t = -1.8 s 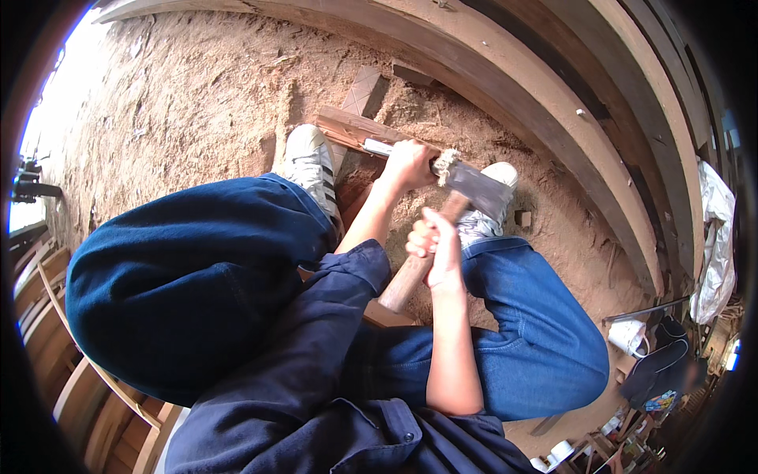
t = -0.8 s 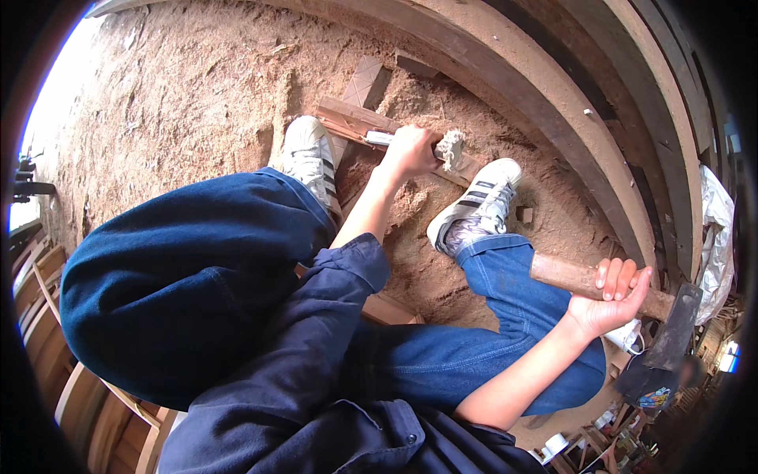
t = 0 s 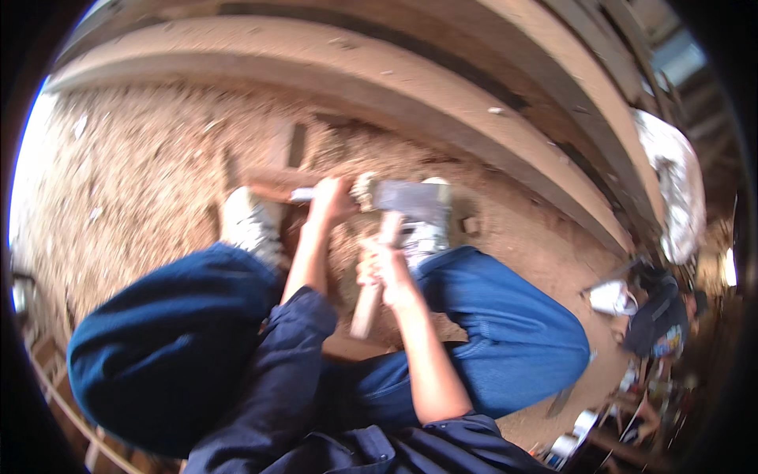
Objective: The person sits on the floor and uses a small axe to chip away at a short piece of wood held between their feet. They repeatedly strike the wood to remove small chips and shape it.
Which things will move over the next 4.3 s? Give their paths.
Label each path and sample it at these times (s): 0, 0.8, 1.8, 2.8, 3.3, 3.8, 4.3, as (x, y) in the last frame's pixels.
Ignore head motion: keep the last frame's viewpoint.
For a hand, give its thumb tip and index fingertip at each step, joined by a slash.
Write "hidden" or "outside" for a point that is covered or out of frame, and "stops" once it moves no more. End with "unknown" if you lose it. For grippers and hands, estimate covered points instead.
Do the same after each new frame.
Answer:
small axe with wooden handle: (388, 232) (412, 229) (379, 240) (410, 229) (494, 228) (372, 243) (374, 243)
right hand: (360, 239)/(373, 251) (394, 234)/(401, 240) (359, 251)/(368, 264) (385, 233)/(393, 245) (477, 218)/(474, 225) (355, 255)/(366, 261) (352, 252)/(361, 261)

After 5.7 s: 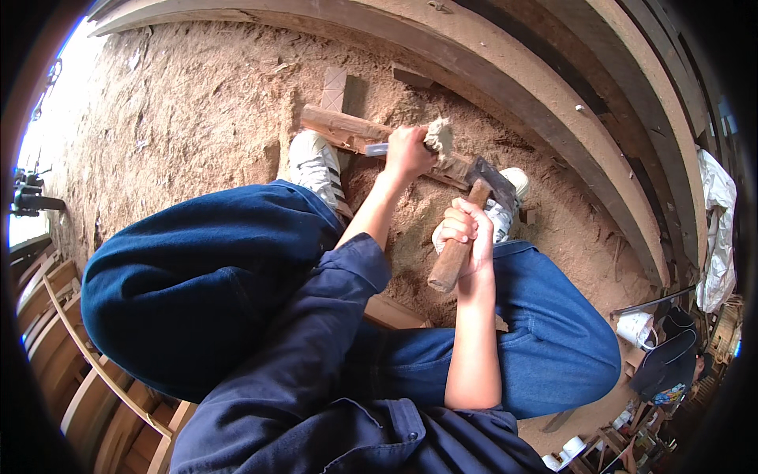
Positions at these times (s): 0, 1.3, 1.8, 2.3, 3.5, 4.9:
small axe with wooden handle: (474, 206) (467, 210) (456, 211) (479, 216) (452, 223) (455, 213)
chisel with frayed handle end: (409, 145) (302, 128) (365, 118) (416, 164) (409, 161) (409, 157)
left hand: (431, 149)/(428, 141) (337, 125)/(318, 113) (393, 109)/(382, 110) (435, 177)/(432, 167) (430, 170)/(426, 162) (435, 168)/(430, 158)
right hand: (464, 199)/(474, 215) (457, 198)/(467, 218) (447, 202)/(458, 218) (472, 205)/(480, 218) (431, 225)/(438, 233) (440, 214)/(445, 221)

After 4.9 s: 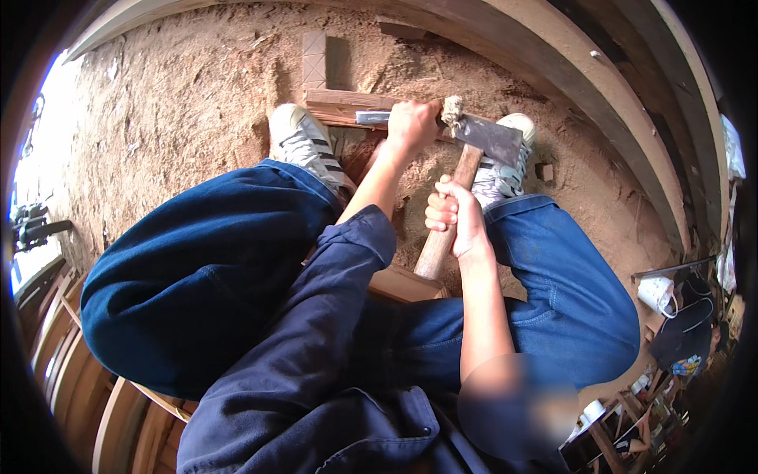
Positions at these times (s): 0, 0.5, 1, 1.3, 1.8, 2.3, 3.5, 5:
small axe with wooden handle: (463, 175) (464, 170) (491, 174) (504, 167) (469, 159) (453, 170) (456, 175) (456, 178)
left hand: (439, 125)/(432, 115) (442, 131)/(432, 120) (440, 129)/(431, 117) (438, 128)/(429, 113) (434, 123)/(426, 112) (427, 130)/(423, 116) (443, 124)/(435, 100) (430, 124)/(431, 109)
right hand: (447, 178)/(453, 184) (450, 171)/(459, 178) (470, 172)/(476, 181) (494, 160)/(500, 172) (453, 162)/(460, 166) (437, 169)/(451, 178) (443, 172)/(462, 185) (443, 172)/(459, 184)

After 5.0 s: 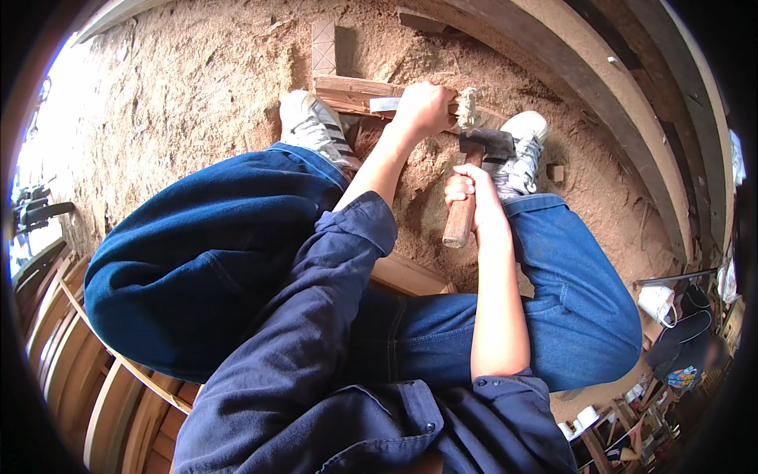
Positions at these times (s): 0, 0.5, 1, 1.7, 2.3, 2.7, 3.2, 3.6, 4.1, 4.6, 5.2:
small axe with wooden handle: (470, 173) (496, 169) (518, 180) (467, 174) (445, 170) (479, 166) (496, 166) (504, 169) (503, 170) (493, 178) (469, 180)
chisel with frayed handle end: (423, 105) (411, 112) (415, 115) (403, 113) (383, 104) (351, 80) (409, 100) (429, 123) (421, 117) stops
left hand: (447, 118)/(448, 103) (437, 123)/(437, 109) (438, 126)/(437, 112) (424, 118)/(425, 112) (406, 106)/(409, 100) (385, 73)/(382, 71) (433, 112)/(432, 100) (444, 134)/(452, 123) (441, 131)/(441, 121) (447, 130)/(443, 119) (445, 129)/(446, 115)
right hand: (458, 166)/(473, 179) (484, 165)/(484, 183) (487, 166)/(488, 183) (444, 176)/(453, 185) (422, 178)/(431, 179) (465, 161)/(472, 173) (482, 159)/(490, 174) (490, 161)/(498, 177) (486, 166)/(494, 181) (468, 177)/(472, 189) (451, 178)/(458, 189)

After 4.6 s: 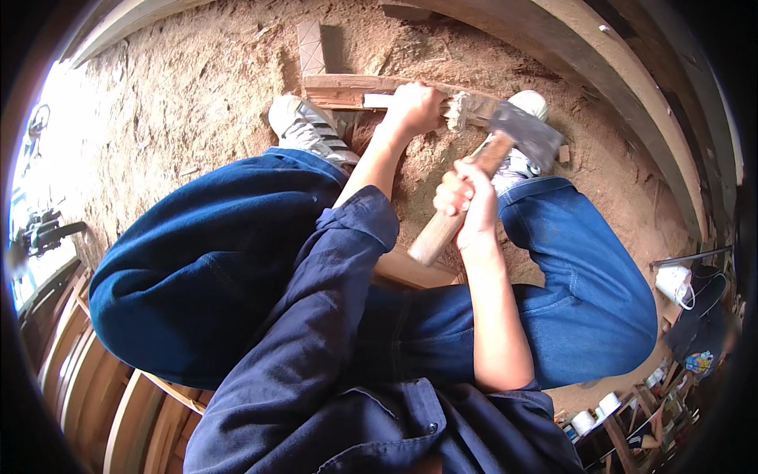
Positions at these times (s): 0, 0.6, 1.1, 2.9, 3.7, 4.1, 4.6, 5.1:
small axe with wooden handle: (489, 161) (465, 166) (494, 160) (457, 157) (466, 155) (458, 166) (465, 163) (500, 172)
chisel with frayed handle end: (413, 105) (413, 107) (414, 104) (397, 104) (409, 108) (405, 106) (404, 109) (406, 102)
left hand: (442, 117)/(437, 107) (441, 116)/(440, 102) (438, 106)/(439, 100) (423, 97)/(427, 95) (436, 113)/(434, 103) (428, 112)/(434, 98) (433, 114)/(434, 99) (435, 106)/(430, 95)
right hand: (463, 162)/(469, 174) (446, 166)/(454, 176) (464, 157)/(471, 169) (432, 163)/(446, 174) (446, 162)/(451, 165) (433, 181)/(442, 188) (438, 166)/(447, 178) (456, 161)/(459, 171)

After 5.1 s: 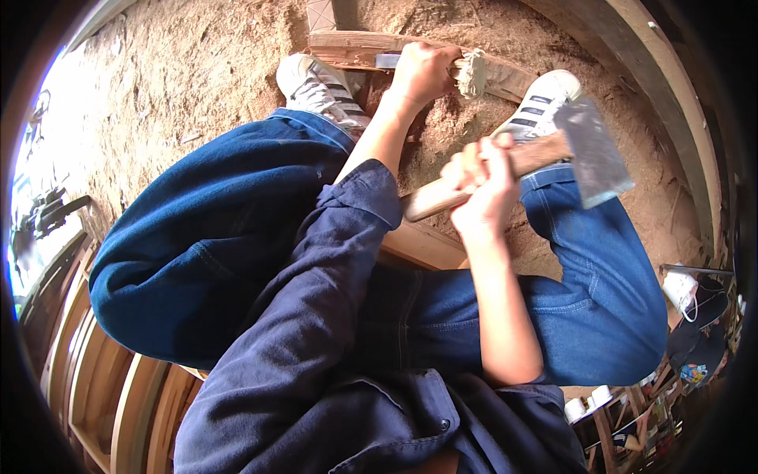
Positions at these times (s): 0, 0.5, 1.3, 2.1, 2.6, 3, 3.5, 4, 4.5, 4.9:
small axe with wooden handle: (531, 156) (485, 128) (526, 144) (552, 129) (539, 119) (481, 131) (483, 128) (545, 139) (472, 118) (516, 123)
chisel with frayed handle end: (426, 66) (418, 66) (425, 67) (418, 68) (415, 63) (419, 65) (412, 70) (419, 64) (408, 71) (409, 64)
left hand: (458, 73)/(454, 62) (450, 72)/(452, 60) (452, 74)/(454, 59) (439, 71)/(442, 62) (443, 69)/(442, 56) (440, 73)/(442, 59) (442, 83)/(444, 63) (446, 76)/(448, 57) (438, 74)/(437, 62) (434, 68)/(435, 55)
right hand: (482, 139)/(485, 150) (452, 144)/(457, 156) (470, 130)/(477, 138) (507, 118)/(515, 129) (488, 113)/(484, 127) (466, 113)/(470, 146) (464, 120)/(469, 144) (490, 109)/(486, 135) (453, 122)/(462, 142) (493, 107)/(495, 134)

